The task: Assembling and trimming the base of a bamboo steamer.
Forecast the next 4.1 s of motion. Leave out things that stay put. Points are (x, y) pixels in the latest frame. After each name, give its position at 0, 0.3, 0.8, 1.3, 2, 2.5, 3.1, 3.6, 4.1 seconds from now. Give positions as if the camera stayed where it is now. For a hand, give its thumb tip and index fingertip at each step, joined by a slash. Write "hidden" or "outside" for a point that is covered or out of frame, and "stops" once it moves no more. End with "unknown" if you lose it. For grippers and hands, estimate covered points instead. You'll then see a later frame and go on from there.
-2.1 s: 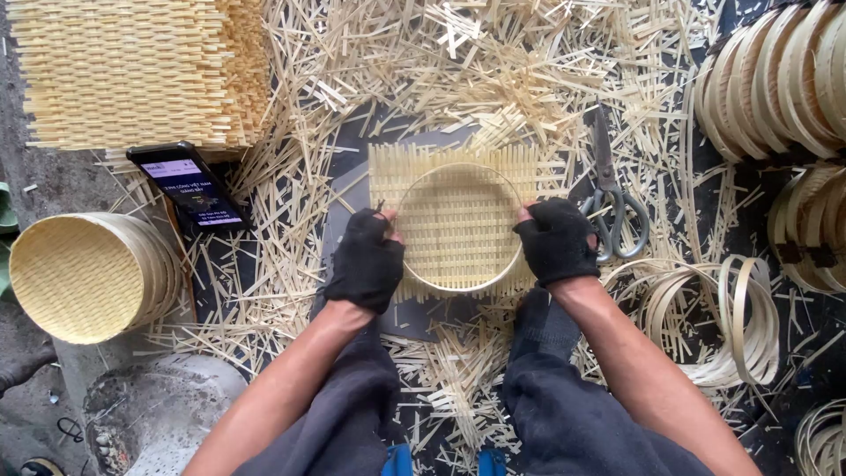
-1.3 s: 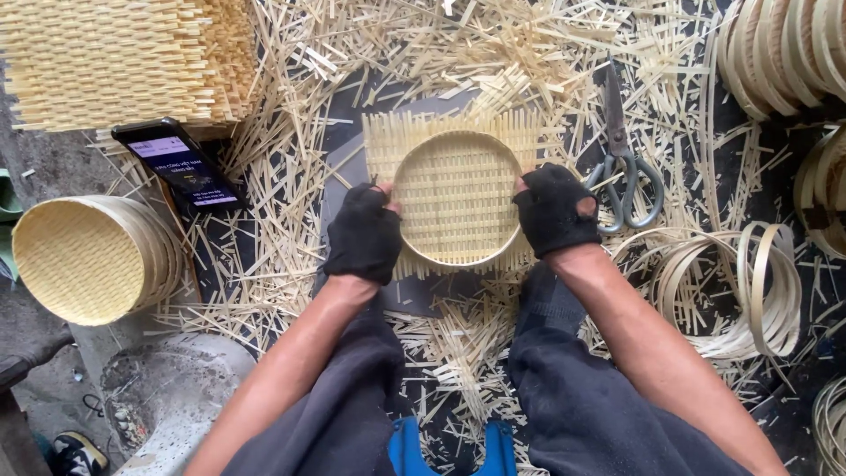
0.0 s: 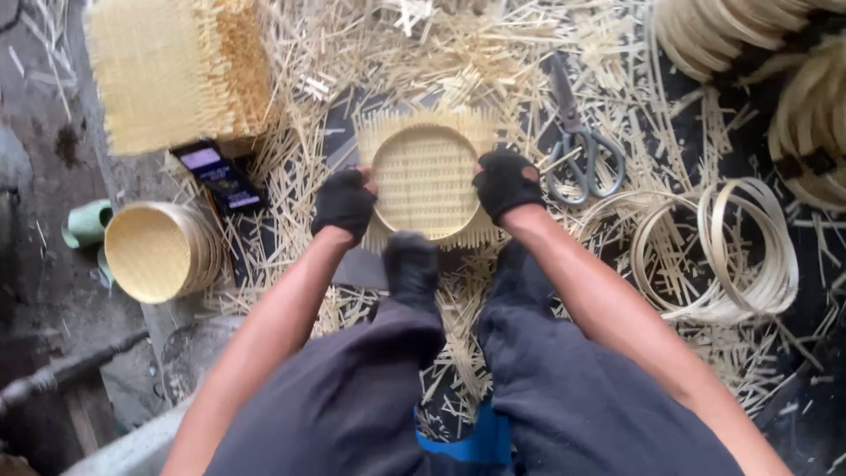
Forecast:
bamboo hoop: (426, 182) (425, 179) (423, 176) (412, 172) stops
left hand: (375, 187)/(372, 171) (373, 186)/(368, 166) (384, 145)/(370, 149) (379, 133)/(369, 147) (375, 139)/(369, 149) (372, 145)/(371, 156) (366, 142)/(366, 152) (388, 140)/(382, 127) (386, 121)/(389, 129)
right hand: (475, 169)/(480, 173) (475, 169)/(482, 173) (467, 157)/(443, 125) (440, 118)/(445, 126) (444, 120)/(450, 133) (452, 126)/(456, 137) (440, 112)/(443, 116) (411, 127)/(416, 117) (411, 113)/(421, 125)

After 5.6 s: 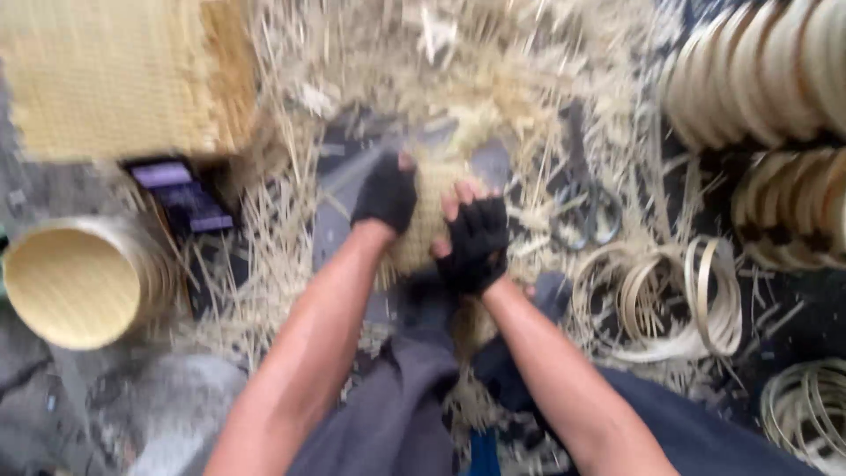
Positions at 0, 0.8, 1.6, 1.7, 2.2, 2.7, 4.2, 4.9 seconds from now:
bamboo hoop: (436, 218) (436, 222) (443, 223) (453, 194) (441, 225) (440, 216) (454, 248) (452, 195)
woven bamboo mat: (434, 212) (436, 222) (443, 223) (453, 194) (441, 225) (440, 216) (454, 248) (452, 192)
round wooden mold with block handle: hidden hidden hidden hidden hidden hidden (452, 245) (452, 196)
left hand: (408, 167)/(408, 167) (402, 166)/(400, 173) (384, 215)/(367, 213) (385, 220)/(371, 214) (413, 172)/(409, 172) (392, 171)/(394, 181) (380, 269)/(359, 224) (363, 249)/(351, 211)
right hand: (434, 239)/(447, 197) (473, 160)/(472, 178) (493, 177)/(487, 194) (497, 196)/(495, 205) (467, 178)/(476, 165) (461, 137)/(465, 156) (462, 260)/(448, 231) (455, 243)/(449, 222)

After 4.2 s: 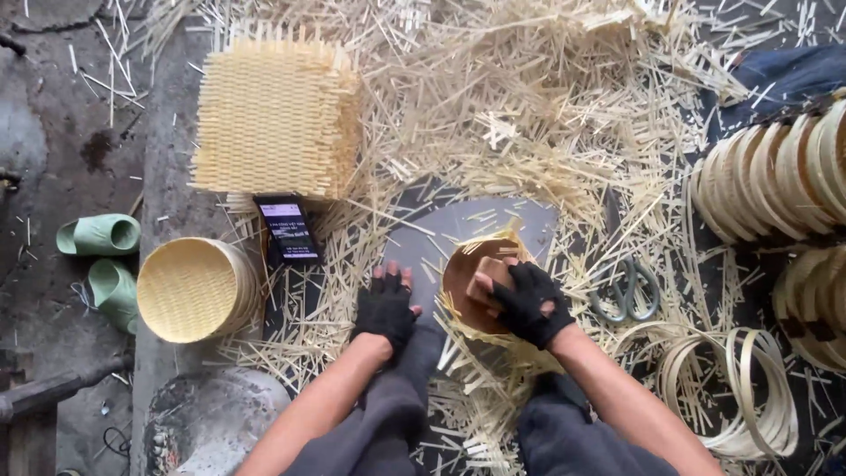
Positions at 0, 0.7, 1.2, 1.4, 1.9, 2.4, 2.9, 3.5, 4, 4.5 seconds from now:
bamboo hoop: (486, 291) (489, 241) (452, 278) (448, 290) (454, 289) (412, 288) (417, 283) (428, 309) (430, 321) (421, 304)
woven bamboo mat: (486, 291) (489, 239) (452, 276) (448, 288) (457, 285) (415, 286) (421, 280) (432, 307) (431, 319) (421, 304)
round wooden mold with block handle: (485, 288) (489, 243) (456, 278) (450, 289) (456, 287) (414, 286) (420, 281) (431, 308) (433, 321) (423, 303)
large metal scissors: (619, 263) (619, 263) (619, 263) (619, 263) (619, 263) (595, 276) (550, 299) (530, 290) (534, 292) (523, 277)
left hand: (418, 310)/(406, 268) (406, 291)/(402, 256) (422, 244)/(446, 232) (433, 242)/(471, 237) (449, 234)/(496, 238) (426, 232)/(459, 235) (411, 231)/(444, 232) stops
right hand: (492, 305)/(483, 273) (488, 285)/(485, 260) (472, 311)/(491, 253) (498, 310)/(511, 249) (530, 278)/(518, 282) (603, 304)/(623, 279) (547, 327)/(558, 301) (534, 304)/(548, 284) (537, 316)/(550, 297) (533, 299)/(541, 292)

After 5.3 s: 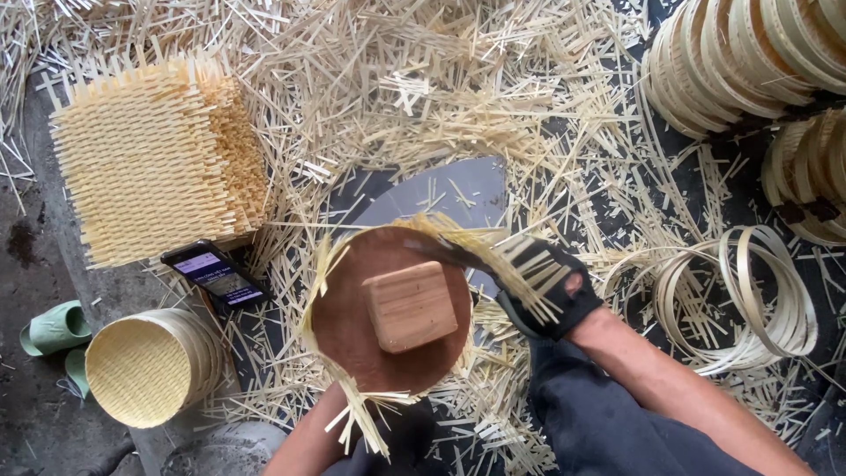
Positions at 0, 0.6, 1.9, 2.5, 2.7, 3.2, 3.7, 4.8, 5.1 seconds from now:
bamboo hoop: (390, 312) (376, 311) (394, 324) (386, 313) (395, 315) (384, 317) (383, 321) (345, 298) (395, 316)
woven bamboo mat: (390, 312) (375, 311) (393, 321) (386, 310) (395, 313) (384, 317) (383, 321) (345, 298) (395, 316)
round wooden mold with block handle: (393, 311) (380, 310) (396, 324) (388, 314) (397, 317) (387, 317) (385, 321) (347, 297) (396, 316)
large metal scissors: (485, 262) (493, 266) (487, 260) (484, 259) (486, 254) (485, 260) (479, 260) (504, 264) (488, 260)
left hand: (354, 248)/(394, 234) (351, 251)/(392, 236) (357, 258)/(399, 244) (352, 259)/(395, 243) (351, 261)/(394, 245) (346, 267)/(389, 250) (346, 266)/(391, 249) (336, 268)/(396, 232) (394, 286)/(455, 281)
right hand: (495, 284)/(494, 263) (507, 281)/(514, 248) (505, 270)/(510, 258) (499, 280)/(508, 250) (501, 272)/(510, 246) (501, 275)/(510, 248) (492, 277)/(503, 257) (518, 281)/(524, 273) (501, 276)/(508, 267)

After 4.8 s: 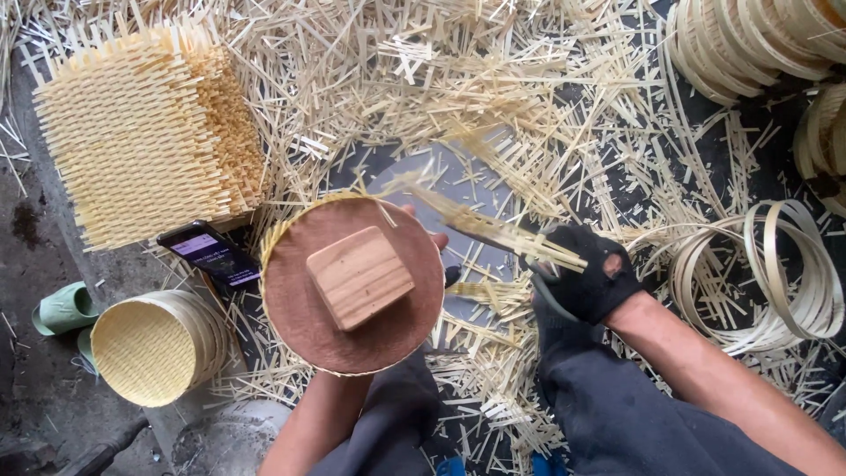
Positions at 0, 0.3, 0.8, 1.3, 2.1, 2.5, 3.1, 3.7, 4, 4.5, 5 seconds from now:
bamboo hoop: (352, 284) (405, 302) (367, 298) (403, 312) (422, 322) (414, 333) (436, 349) (436, 359) (444, 364) (447, 380) (458, 370)
woven bamboo mat: (352, 284) (405, 302) (367, 298) (403, 312) (422, 322) (414, 333) (436, 349) (436, 359) (444, 364) (447, 380) (458, 370)
round wooden mold with block handle: (354, 283) (406, 302) (368, 297) (404, 312) (424, 322) (415, 333) (439, 351) (439, 360) (446, 365) (449, 381) (460, 372)
large metal scissors: (521, 246) (505, 243) (516, 250) (494, 243) (509, 252) (515, 256) (509, 256) (531, 251) (512, 263) (499, 275) (515, 224)
left hand: (342, 254)/(405, 213) (404, 270)/(468, 265) (364, 259)/(388, 211) (392, 255)/(411, 216) (400, 257)/(416, 236) (407, 269)/(424, 251) (420, 284)/(439, 269) (467, 282)/(489, 269) (481, 285)/(505, 273) (474, 292)/(503, 282) (432, 286)/(455, 286)
right hand: (535, 263)/(542, 255) (517, 259)/(524, 249) (537, 266)/(547, 264) (514, 259)/(522, 241) (525, 268)/(532, 235) (542, 269)/(551, 267) (535, 266)/(540, 240) (560, 261)/(574, 260) (552, 263)/(547, 232) (539, 254)/(541, 246) (550, 232)/(548, 220)

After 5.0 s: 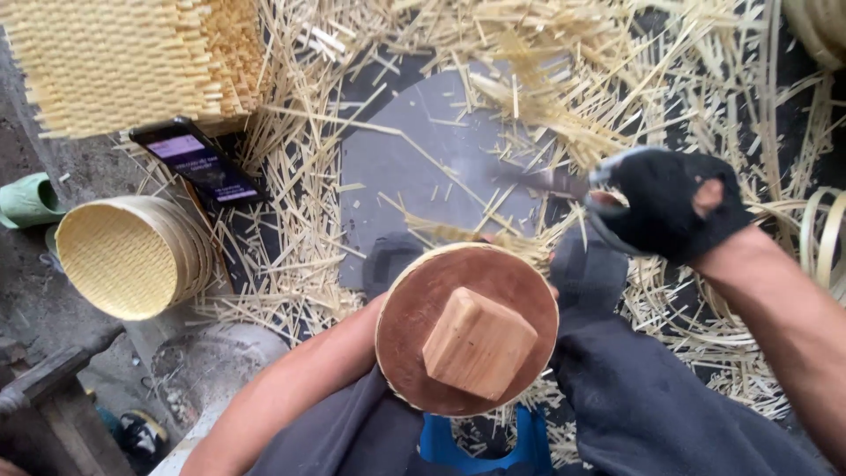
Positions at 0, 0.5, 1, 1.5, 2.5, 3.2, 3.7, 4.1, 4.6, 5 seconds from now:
bamboo hoop: (467, 329) (493, 237) (525, 229) (526, 208) (524, 213) (533, 208) (533, 197) (534, 208) (530, 201) (540, 198)
woven bamboo mat: (467, 329) (492, 236) (526, 224) (526, 202) (523, 207) (532, 200) (533, 194) (535, 202) (531, 195) (541, 191)
round wooden mold with block handle: (469, 332) (499, 243) (525, 252) (524, 233) (528, 239) (535, 230) (533, 206) (530, 231) (528, 224) (541, 217)
large metal scissors: (568, 185) (569, 131) stops
left hand: (449, 239)/(475, 242) (413, 187)/(466, 195) (508, 231)/(546, 196) (488, 210)/(498, 190) (504, 210)/(521, 190) (509, 213)/(525, 184) (468, 201)/(480, 183) (508, 216)/(518, 178) (492, 210)/(500, 186) (500, 216)/(508, 171)
right hand: (596, 198)/(596, 184) (575, 197)/(556, 206) (556, 230)/(542, 209) (566, 207)/(566, 170) (547, 203)/(543, 181) (559, 201)/(549, 184) (614, 181)/(608, 155) (571, 205)/(559, 184) (577, 195)/(577, 165) (604, 189)/(591, 172)

